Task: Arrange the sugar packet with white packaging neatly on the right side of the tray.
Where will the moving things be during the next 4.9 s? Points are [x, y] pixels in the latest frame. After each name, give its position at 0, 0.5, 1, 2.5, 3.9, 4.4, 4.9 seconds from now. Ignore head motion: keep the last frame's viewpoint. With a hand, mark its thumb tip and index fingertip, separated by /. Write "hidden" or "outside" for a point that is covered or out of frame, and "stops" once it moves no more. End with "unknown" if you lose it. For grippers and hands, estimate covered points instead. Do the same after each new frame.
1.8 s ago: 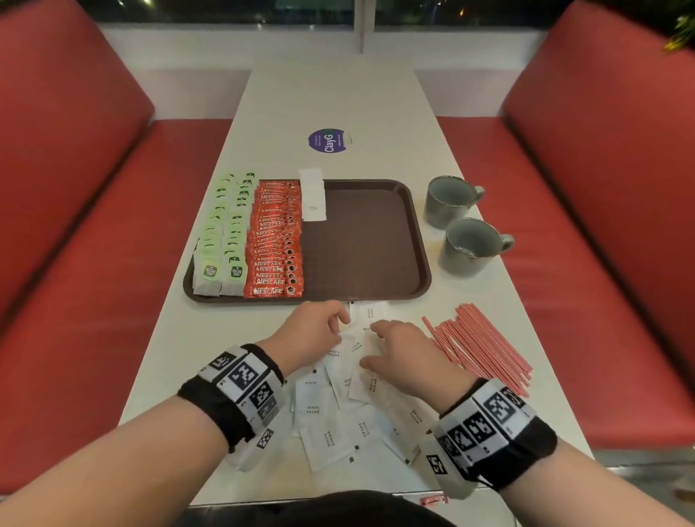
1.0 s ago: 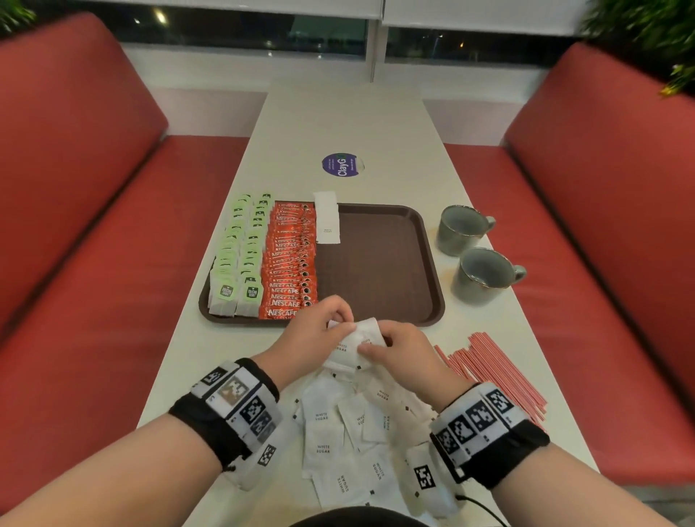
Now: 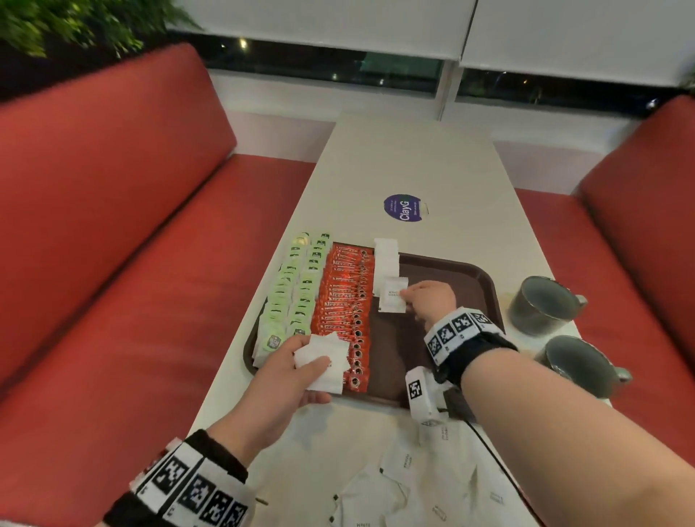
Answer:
white sugar packet: [324, 364] [324, 352] [361, 343] [384, 291] hidden hidden hidden
white sugar packet: hidden hidden [338, 344] [342, 316] [383, 307] stops
white sugar packet: hidden hidden hidden hidden hidden [360, 526] [350, 513]
left hand: [328, 357]/[325, 339] [322, 349]/[321, 329] [339, 332]/[352, 322] [335, 326]/[332, 313] [342, 479]/[342, 463] outside/[359, 452] [346, 495]/[339, 478]
right hand: [401, 292]/[403, 294] [399, 282]/[398, 288] [358, 344]/[365, 340] [350, 319]/[351, 323] [468, 480]/[471, 463] outside outside

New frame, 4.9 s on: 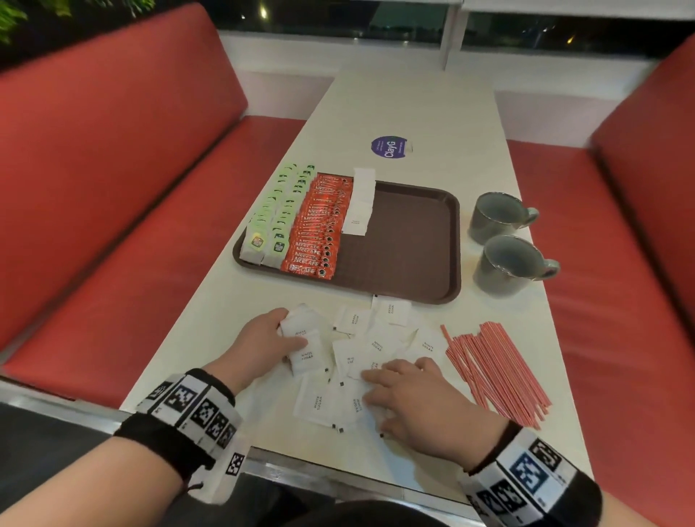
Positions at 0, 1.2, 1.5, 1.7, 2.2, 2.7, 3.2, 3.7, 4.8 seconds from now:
white sugar packet: hidden [323, 341] [342, 298] [358, 245] [354, 226] [337, 209] [337, 209] hidden hidden
white sugar packet: [306, 353] [282, 314] [282, 289] [286, 269] [286, 257] [292, 250] [319, 237] [353, 234] [333, 215]
white sugar packet: [301, 323] [289, 289] [285, 266] [284, 250] [282, 244] [285, 237] [293, 242] [288, 245] [313, 243]
white sugar packet: hidden hidden hidden hidden hidden hidden hidden [274, 227] [289, 226]
left hand: [303, 339]/[299, 330] [285, 306]/[291, 295] [282, 286]/[288, 270] [282, 271]/[287, 250] [283, 262]/[285, 241] [289, 252]/[290, 233] [286, 236]/[295, 228] [279, 240]/[284, 229] [296, 237]/[301, 223]
right hand: [376, 416]/[358, 395] [336, 350]/[342, 350] [356, 310]/[362, 313] [370, 254]/[370, 255] [366, 230]/[366, 229] [316, 224]/[318, 228] [331, 241]/[335, 244] [365, 236]/[365, 233] [312, 248]/[319, 243]

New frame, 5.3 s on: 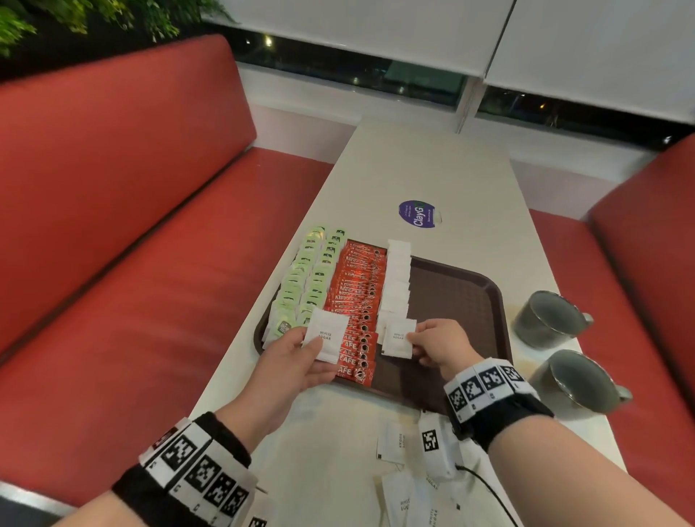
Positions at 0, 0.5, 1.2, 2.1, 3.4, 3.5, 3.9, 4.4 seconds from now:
white sugar packet: [399, 337] [390, 341] [384, 338] hidden hidden hidden hidden hidden
white sugar packet: [326, 336] [329, 339] [402, 343] [388, 344] [394, 346] stops
white sugar packet: hidden hidden hidden hidden [419, 503] [410, 491] [385, 481] [361, 462]
left hand: [320, 338]/[328, 326] [323, 343]/[332, 336] [314, 351]/[327, 346] [309, 353]/[320, 353] [411, 491]/[412, 476] [399, 478]/[402, 471] [376, 466]/[382, 464] [358, 448]/[377, 436]
right hand: [410, 336]/[411, 334] [402, 324]/[405, 325] [413, 347]/[410, 353] [396, 344]/[402, 343] outside outside outside/[429, 479] [421, 455]/[428, 466]

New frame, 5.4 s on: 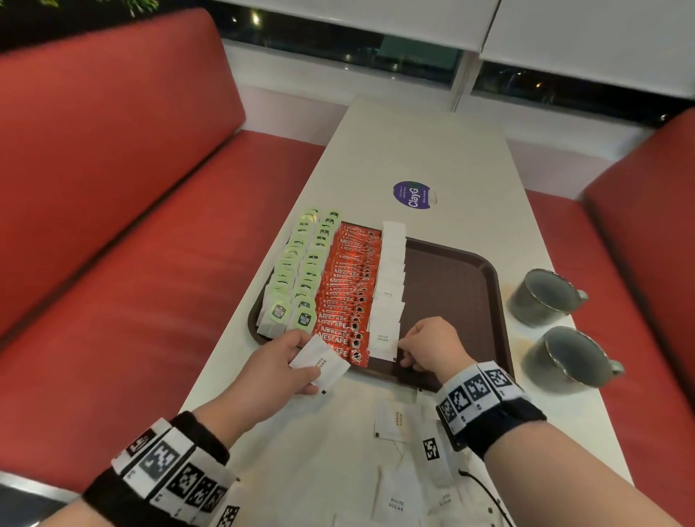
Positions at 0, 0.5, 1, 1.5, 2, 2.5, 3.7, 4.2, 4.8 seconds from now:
white sugar packet: [383, 341] [389, 312] hidden hidden hidden hidden hidden hidden hidden
white sugar packet: [321, 363] [380, 339] [384, 347] stops
white sugar packet: hidden hidden hidden hidden outside outside [391, 417] [337, 429] [344, 455]
white sugar packet: hidden hidden hidden hidden [404, 420] [344, 418] [369, 395] [330, 413] [339, 441]
left hand: [319, 370]/[324, 347] [359, 344]/[366, 333] [332, 362]/[333, 350] [360, 388]/[366, 382] [395, 430]/[411, 393] [347, 420]/[356, 416] [389, 390]/[412, 392] [353, 410]/[363, 422] [366, 447]/[364, 448]
right hand: [401, 343]/[402, 348] [391, 343]/[406, 357] [392, 350]/[397, 349] [448, 382]/[453, 373] outside/[429, 494] outside/[372, 496] [398, 411]/[409, 416] [416, 501]/[419, 474] [405, 481]/[405, 488]

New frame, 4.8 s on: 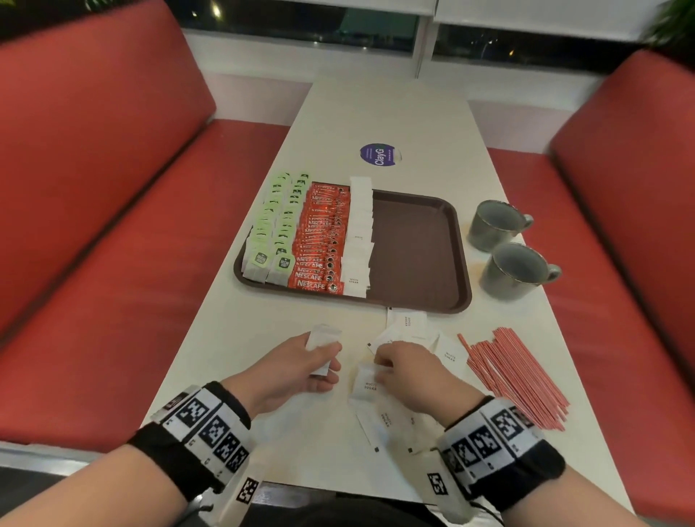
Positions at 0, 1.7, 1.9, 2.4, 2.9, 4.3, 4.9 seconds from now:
white sugar packet: [368, 382] [355, 276] [361, 246] [387, 190] [377, 187] [370, 162] [370, 162]
white sugar packet: [323, 350] [326, 280] [333, 261] [326, 246] [321, 233] [319, 229] [388, 189]
white sugar packet: [319, 343] [323, 293] [328, 280] [319, 272] [310, 265] [310, 260] [317, 260]
left hand: [341, 344]/[342, 348] [356, 292]/[364, 269] [352, 266]/[360, 254] unknown
right hand: [378, 370]/[378, 374] [364, 287]/[367, 290] [371, 252]/[373, 260] [398, 194]/[396, 190] [391, 183]/[390, 188] [371, 179]/[373, 182] [398, 196]/[397, 198]

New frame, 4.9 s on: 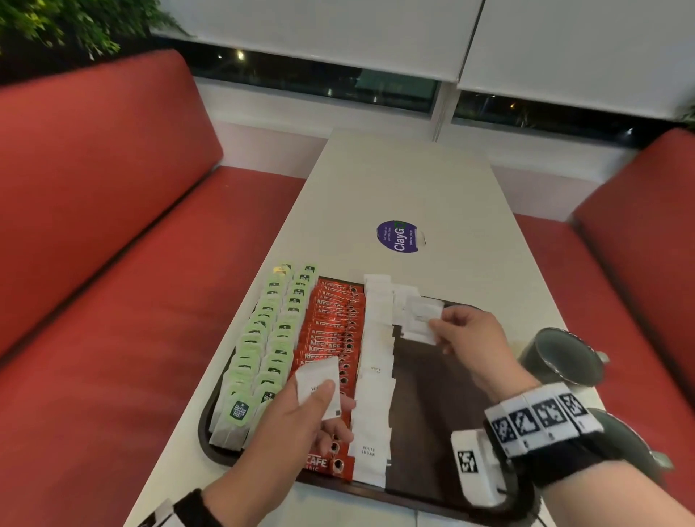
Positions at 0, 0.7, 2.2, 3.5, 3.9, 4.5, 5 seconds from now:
white sugar packet: [421, 319] [408, 313] hidden hidden hidden hidden hidden
white sugar packet: [318, 386] [314, 385] [406, 314] stops
left hand: [332, 379]/[339, 373] [322, 381]/[328, 368] [241, 453]/[246, 447] outside outside outside outside
right hand: [431, 322]/[432, 331] [423, 310]/[423, 309] [456, 336]/[452, 344] outside outside outside outside

